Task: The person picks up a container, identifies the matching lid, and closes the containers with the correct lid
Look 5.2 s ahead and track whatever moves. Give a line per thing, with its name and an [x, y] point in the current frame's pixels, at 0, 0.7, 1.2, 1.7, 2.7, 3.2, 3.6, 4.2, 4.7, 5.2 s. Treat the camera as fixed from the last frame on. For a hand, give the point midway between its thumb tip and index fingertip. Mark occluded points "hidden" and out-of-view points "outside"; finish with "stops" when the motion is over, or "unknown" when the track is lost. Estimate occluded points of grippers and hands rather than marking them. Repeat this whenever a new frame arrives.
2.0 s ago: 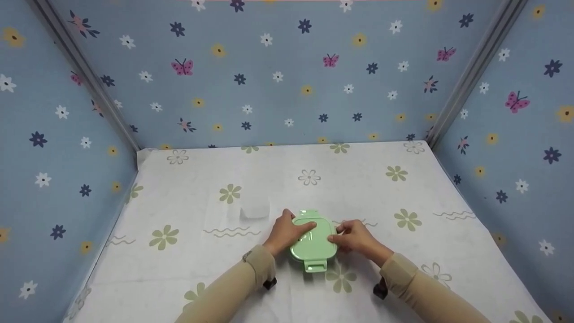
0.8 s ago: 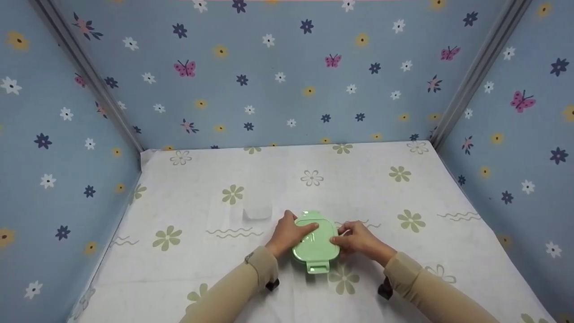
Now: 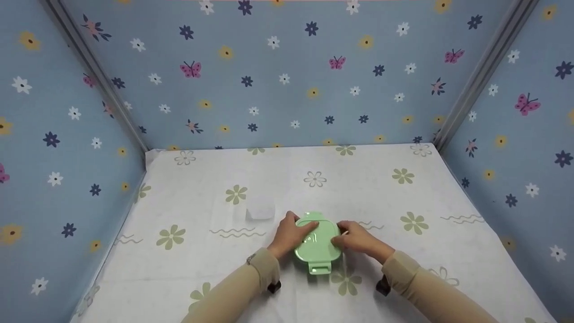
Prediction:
left hand: [303, 218] [299, 215] [298, 217] [293, 227] [287, 236] stops
right hand: [325, 232] [316, 226] stops

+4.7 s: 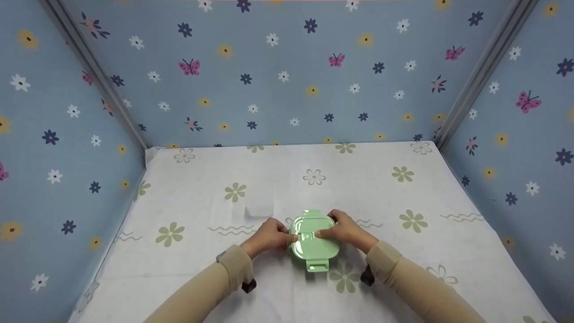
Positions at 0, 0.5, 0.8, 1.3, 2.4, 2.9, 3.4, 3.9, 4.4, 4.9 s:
green lunch box with clip lid: [315, 239] [315, 239] [315, 239] [315, 239] [316, 239] [316, 239] [316, 238] [317, 227] [320, 221] [322, 221]
left hand: [287, 236] [286, 236] [287, 236] [289, 235] [292, 234] [292, 234] [293, 231] [293, 219] [294, 209] [298, 205]
right hand: [314, 224] [314, 224] [314, 224] [315, 224] [318, 216] [319, 217] [320, 216] [326, 208] [332, 206] [337, 212]

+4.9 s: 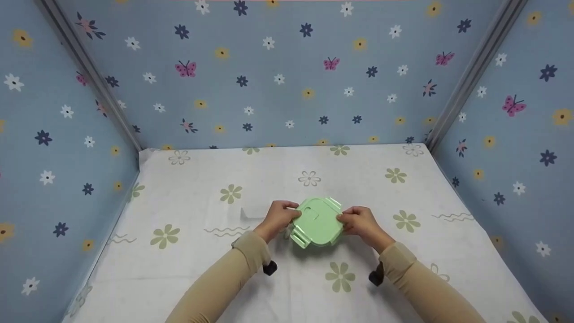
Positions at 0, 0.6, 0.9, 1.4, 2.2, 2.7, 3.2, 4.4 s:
left hand: [294, 206] [295, 207] [296, 207] [295, 208] [287, 212] [288, 217] [293, 219] [295, 207]
right hand: [332, 212] [333, 218] [334, 219] [333, 218] [331, 207] [326, 203] [323, 203] [331, 201]

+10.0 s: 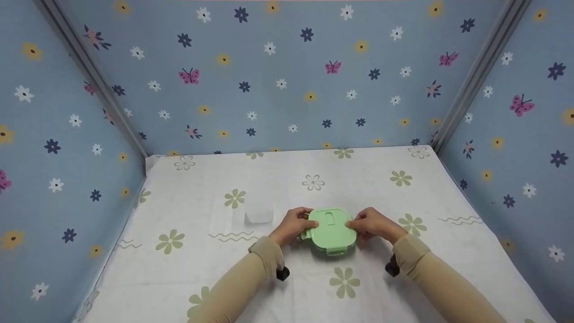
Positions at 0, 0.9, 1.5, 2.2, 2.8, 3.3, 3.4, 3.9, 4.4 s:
left hand: [310, 214] [308, 216] [308, 219] [308, 219] [303, 222] stops
right hand: [344, 223] [334, 210] stops

